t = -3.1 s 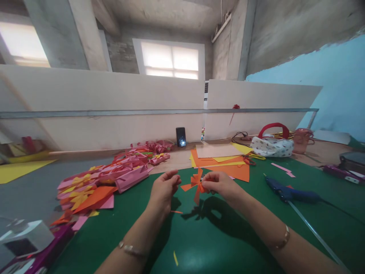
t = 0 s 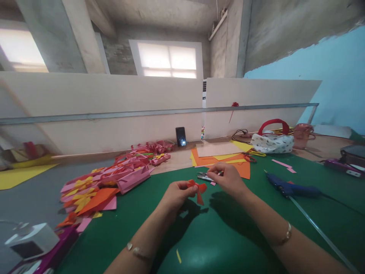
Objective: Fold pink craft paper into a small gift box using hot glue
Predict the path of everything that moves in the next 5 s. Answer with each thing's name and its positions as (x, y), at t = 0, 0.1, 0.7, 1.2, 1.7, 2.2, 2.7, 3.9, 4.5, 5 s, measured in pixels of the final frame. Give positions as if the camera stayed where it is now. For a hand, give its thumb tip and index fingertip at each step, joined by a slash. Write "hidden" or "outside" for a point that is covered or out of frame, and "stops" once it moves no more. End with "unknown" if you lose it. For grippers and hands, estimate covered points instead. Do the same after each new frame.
orange paper bow: (198, 190) (198, 189) (200, 187) (199, 187) (197, 190) (199, 191) (200, 186) (208, 187) (210, 195) (211, 195)
blue hot glue gun: (287, 188) (287, 188) (287, 188) (287, 188) (287, 188) (287, 188) (287, 188) (287, 208) (255, 208) (256, 207)
left hand: (200, 186)/(198, 187) (201, 186)/(199, 189) (202, 185)/(199, 184) (186, 198)/(191, 183) (180, 193)/(185, 179) (184, 188)/(183, 178) (203, 187)/(197, 184) (202, 189)/(206, 198) (207, 190)/(210, 201) (208, 191)/(211, 201)
right hand: (208, 173)/(208, 176) (201, 180)/(201, 182) (204, 184)/(204, 190) (203, 183)/(204, 190) (200, 187)/(206, 195) (200, 188)/(206, 195) (202, 185)/(202, 192) (273, 229)/(264, 219) (256, 228)/(248, 224) (256, 229)/(248, 224)

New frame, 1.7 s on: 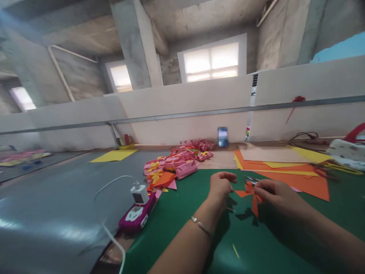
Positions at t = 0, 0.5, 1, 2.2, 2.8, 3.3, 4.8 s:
orange paper bow: (250, 193) (253, 194) (257, 189) (272, 191) (279, 200) (280, 201) (251, 172)
blue hot glue gun: outside outside outside outside (348, 237) (355, 236) outside
left hand: (232, 190)/(237, 178) (236, 186)/(233, 176) (263, 190)/(253, 186) (265, 191)/(272, 202) (274, 194)/(280, 207) (275, 195)/(281, 207) (183, 161)/(174, 169)
right hand: (255, 190)/(261, 200) (255, 191)/(262, 201) (258, 188)/(258, 195) outside (360, 264)/(336, 255) (364, 264)/(341, 254) (253, 169)/(253, 173)

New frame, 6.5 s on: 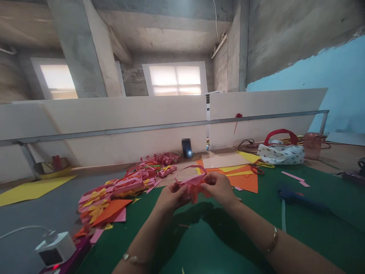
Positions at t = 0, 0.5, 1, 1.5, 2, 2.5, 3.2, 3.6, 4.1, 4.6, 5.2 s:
orange paper bow: (194, 190) (196, 191) (197, 191) (195, 186) (192, 188) (191, 189) (198, 201) (195, 197) (193, 188) stops
pink paper gift box with handle: (192, 181) (192, 182) (194, 183) (193, 182) (189, 185) (186, 186) (193, 201) (189, 197) (188, 191) stops
right hand: (200, 185)/(202, 184) (203, 185)/(203, 186) (204, 185)/(205, 183) (205, 176)/(211, 166) (199, 192)/(197, 180) (198, 193)/(196, 182) (205, 191)/(202, 185) (201, 184)/(201, 180) (197, 190)/(197, 193) (195, 189)/(196, 183) (194, 189)/(197, 190)

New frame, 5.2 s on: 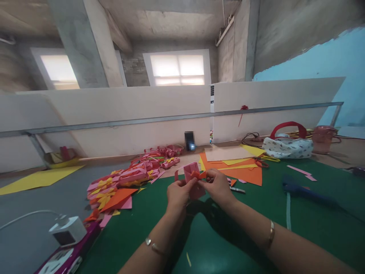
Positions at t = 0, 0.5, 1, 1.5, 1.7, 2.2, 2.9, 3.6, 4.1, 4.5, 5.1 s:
orange paper bow: (197, 177) (197, 179) (198, 179) (200, 178) (198, 180) (196, 191) (196, 197) (197, 197) (198, 195) (195, 196) (195, 195)
pink paper gift box with handle: (193, 180) (193, 181) (196, 178) (199, 175) (199, 176) (197, 177) (200, 181) (201, 183) (198, 182) stops
right hand: (197, 180)/(200, 181) (202, 179)/(204, 182) (210, 164)/(207, 165) (208, 173)/(208, 174) (205, 176)/(205, 175) (199, 181)/(196, 176) (203, 175)/(205, 180) (206, 168)/(208, 176) (205, 172)/(205, 178) (206, 179)/(204, 183) (207, 176)/(204, 179)

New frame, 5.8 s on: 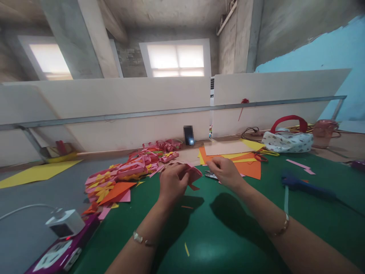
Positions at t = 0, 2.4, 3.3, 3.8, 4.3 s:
orange paper bow: (193, 186) (167, 162) stops
pink paper gift box with handle: (194, 175) (168, 158) stops
left hand: (189, 172)/(192, 171) (205, 189)/(206, 186) (183, 185)/(184, 179) (178, 169)/(179, 165) (202, 186)/(202, 185)

